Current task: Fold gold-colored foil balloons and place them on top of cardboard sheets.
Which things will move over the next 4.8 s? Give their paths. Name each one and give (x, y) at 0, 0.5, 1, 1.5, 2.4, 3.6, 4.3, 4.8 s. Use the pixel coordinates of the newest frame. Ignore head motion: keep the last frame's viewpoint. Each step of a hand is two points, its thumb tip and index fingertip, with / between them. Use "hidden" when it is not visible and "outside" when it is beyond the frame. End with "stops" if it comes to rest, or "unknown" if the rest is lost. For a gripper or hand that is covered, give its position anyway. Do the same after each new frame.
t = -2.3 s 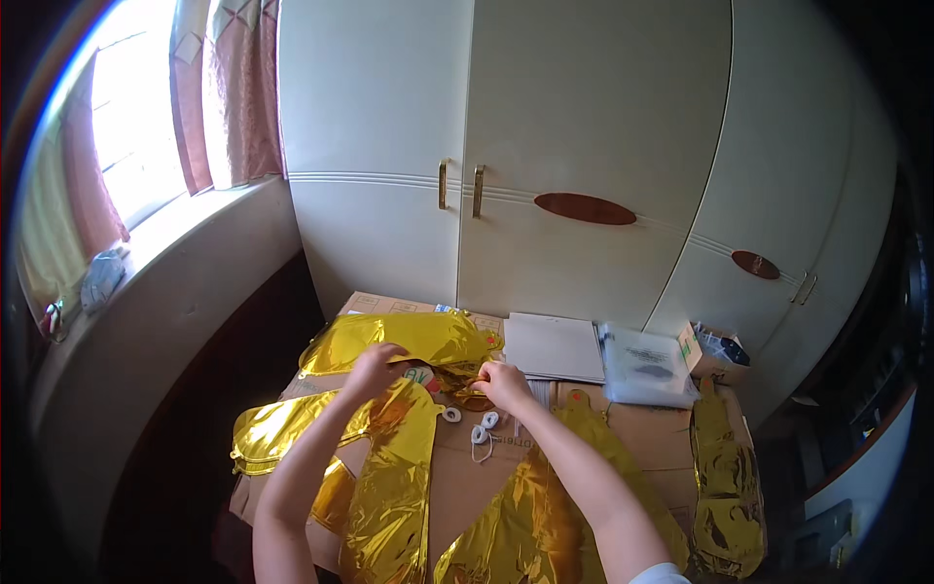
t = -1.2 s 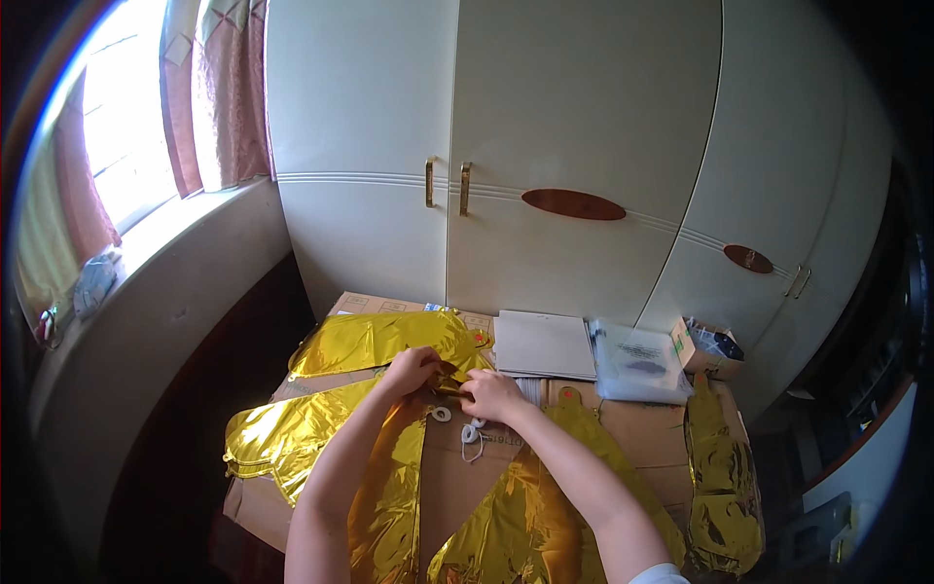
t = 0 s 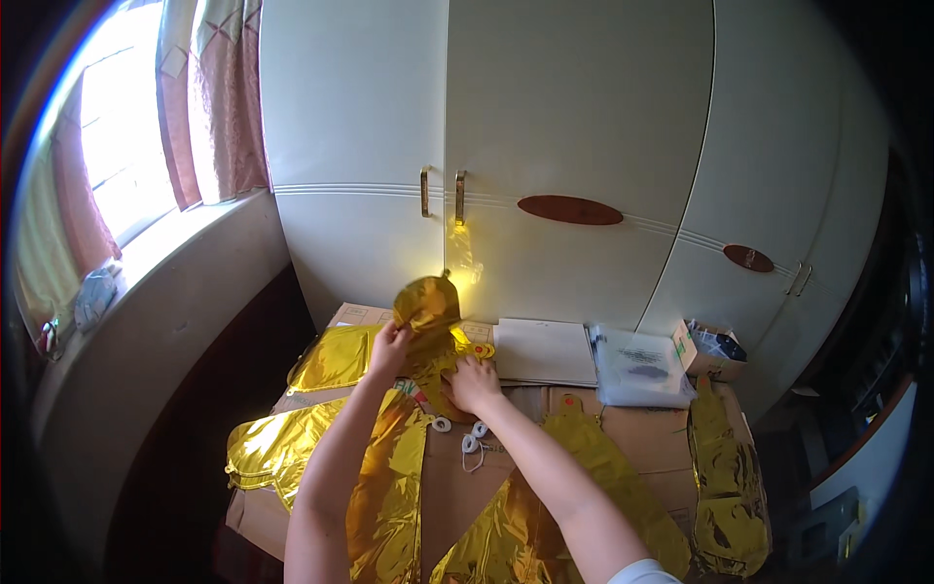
gold foil letter balloon: (423, 328) (281, 277) (119, 307) (350, 338) outside (757, 544) (585, 535) (581, 536)
left hand: (408, 325)/(411, 320) (234, 254)/(238, 250) (85, 256)/(90, 253) (267, 423)/(279, 372) outside outside outside outside/(562, 582)
right hand: (447, 389)/(450, 372) (443, 378)/(442, 358) (426, 376)/(430, 350) (537, 435)/(486, 428) (779, 488)/(768, 476) (858, 418)/(851, 409) (561, 421)/(558, 413) (551, 423)/(547, 413)

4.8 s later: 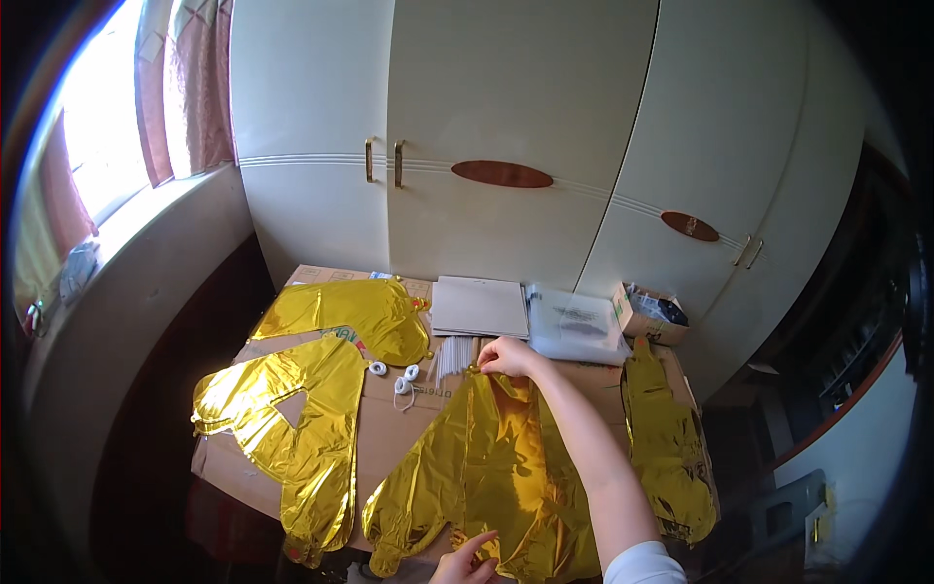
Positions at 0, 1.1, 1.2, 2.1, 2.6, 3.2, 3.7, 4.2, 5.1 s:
gold foil letter balloon: (511, 482) (534, 521) (530, 524) (530, 506) (532, 507) (530, 514) (529, 515) (527, 517) (527, 523)
left hand: (492, 560)/(492, 526) (471, 556)/(466, 527) (470, 556)/(462, 526) (524, 474)/(526, 426) (526, 475)/(525, 426) (523, 475)/(517, 430) (519, 476)/(509, 445) (518, 476)/(518, 422) (533, 477)/(537, 454)
right hand: (483, 372)/(479, 363) (560, 493)/(560, 474) (562, 505)/(560, 485) (558, 439)/(565, 423) (552, 435)/(559, 428) (542, 447)/(542, 437) (532, 458)/(531, 439) (525, 467)/(527, 434) (531, 479)/(531, 423)

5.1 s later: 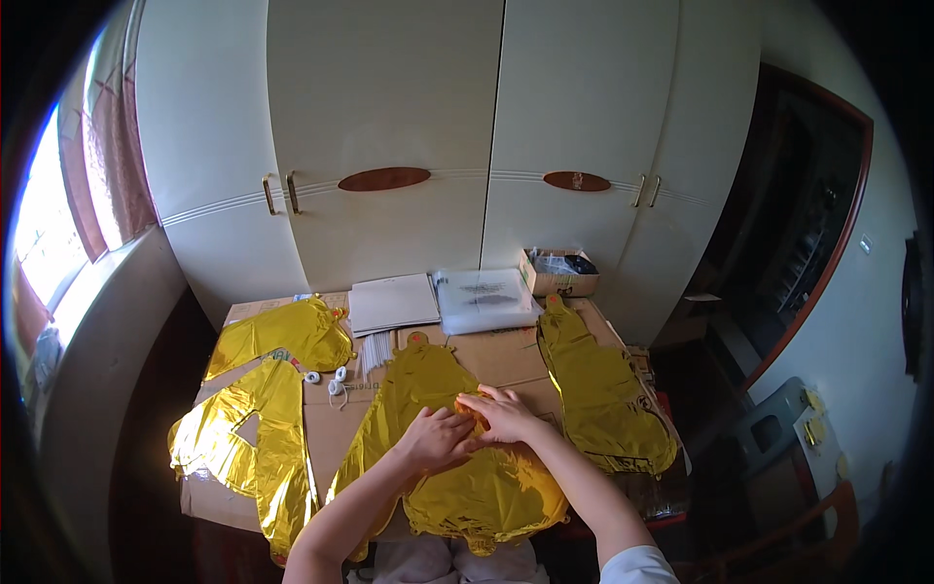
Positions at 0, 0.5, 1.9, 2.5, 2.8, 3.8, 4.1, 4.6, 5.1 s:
gold foil letter balloon: (482, 489) (481, 488) (486, 484) (450, 482) (448, 480) (451, 490) (451, 491) (452, 498) (452, 499)
left hand: (470, 444)/(471, 423) (467, 439)/(468, 403) stops
right hand: (474, 448)/(460, 397) (469, 452)/(463, 383) (513, 523)/(512, 520) (485, 530)/(489, 499) (464, 538)/(458, 507) (486, 503)/(482, 484) stops

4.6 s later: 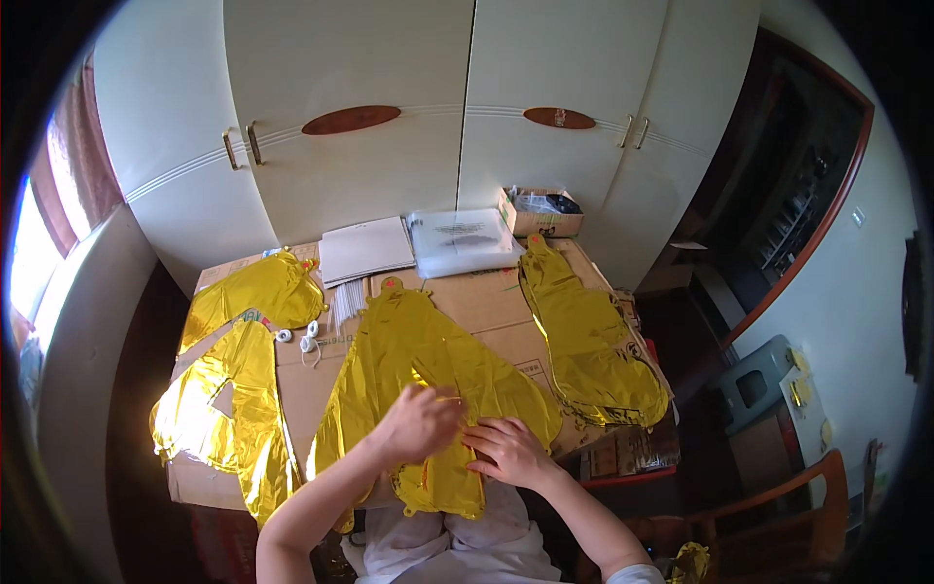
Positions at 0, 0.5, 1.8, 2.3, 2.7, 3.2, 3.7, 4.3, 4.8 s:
left hand: (452, 435)/(460, 410) (457, 463)/(465, 422) stops
right hand: (471, 464)/(469, 439) (472, 467)/(468, 441) (492, 497)/(477, 493) (491, 507)/(486, 496) (467, 444)/(473, 431) (478, 472)/(477, 448) (489, 484)/(479, 476) (494, 497)/(482, 495) (494, 445)/(485, 433)

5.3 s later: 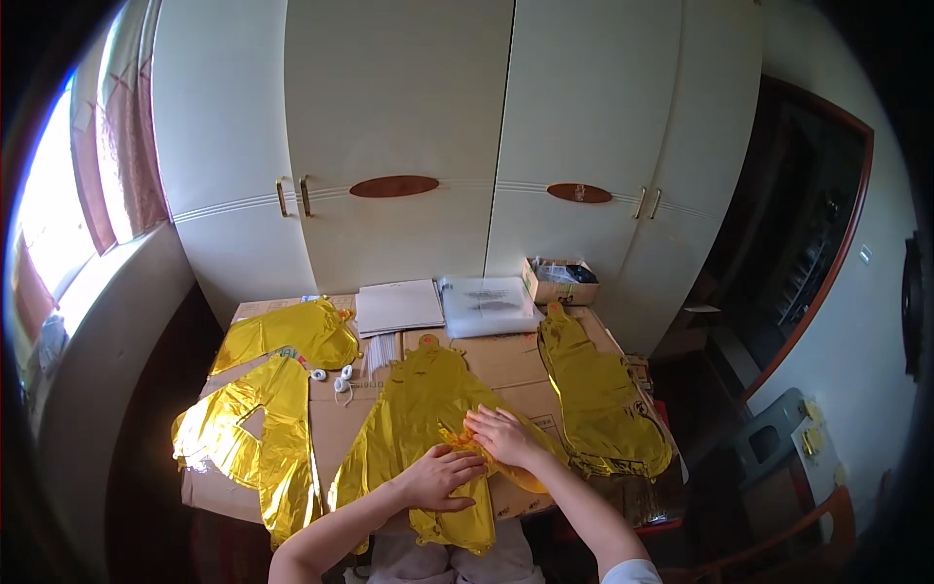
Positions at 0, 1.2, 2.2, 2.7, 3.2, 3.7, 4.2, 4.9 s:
left hand: (471, 501)/(486, 466) (475, 500)/(488, 467) (479, 469)/(483, 435) (464, 431)/(464, 421) (471, 427)/(469, 398) (473, 431)/(468, 397) (455, 427)/(446, 445) (443, 452)/(426, 457)
right hand: (475, 436)/(468, 420) (479, 437)/(467, 420) (483, 437)/(476, 419) (479, 438)/(478, 422) (487, 450)/(490, 423) (539, 451)/(551, 421) (448, 457)/(454, 435) (485, 455)/(487, 440)

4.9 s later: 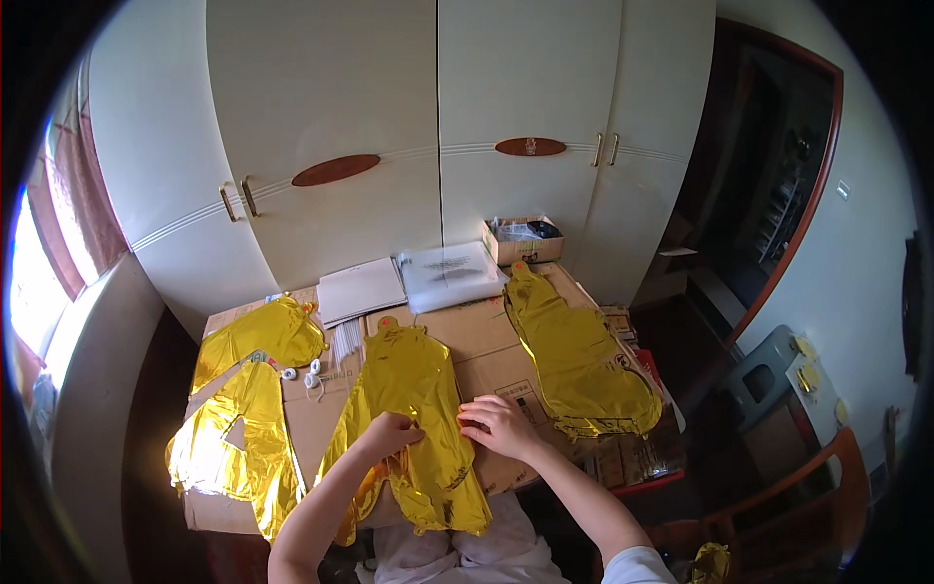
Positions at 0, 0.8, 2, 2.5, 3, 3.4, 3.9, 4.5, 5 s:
left hand: (422, 434)/(406, 441) (427, 438)/(410, 438) (445, 369)/(437, 367) (444, 370)/(437, 369) (443, 370)/(436, 368) (457, 424)/(461, 412) (453, 403)/(451, 389) (448, 382)/(445, 353) (458, 388)/(447, 352)
right hand: (464, 431)/(464, 416) (470, 448)/(469, 422) (473, 449)/(467, 426) (472, 448)/(465, 423) (473, 448)/(468, 426) (471, 447)/(467, 427) (472, 448)/(468, 429) (479, 452)/(470, 437) (492, 462)/(481, 451)

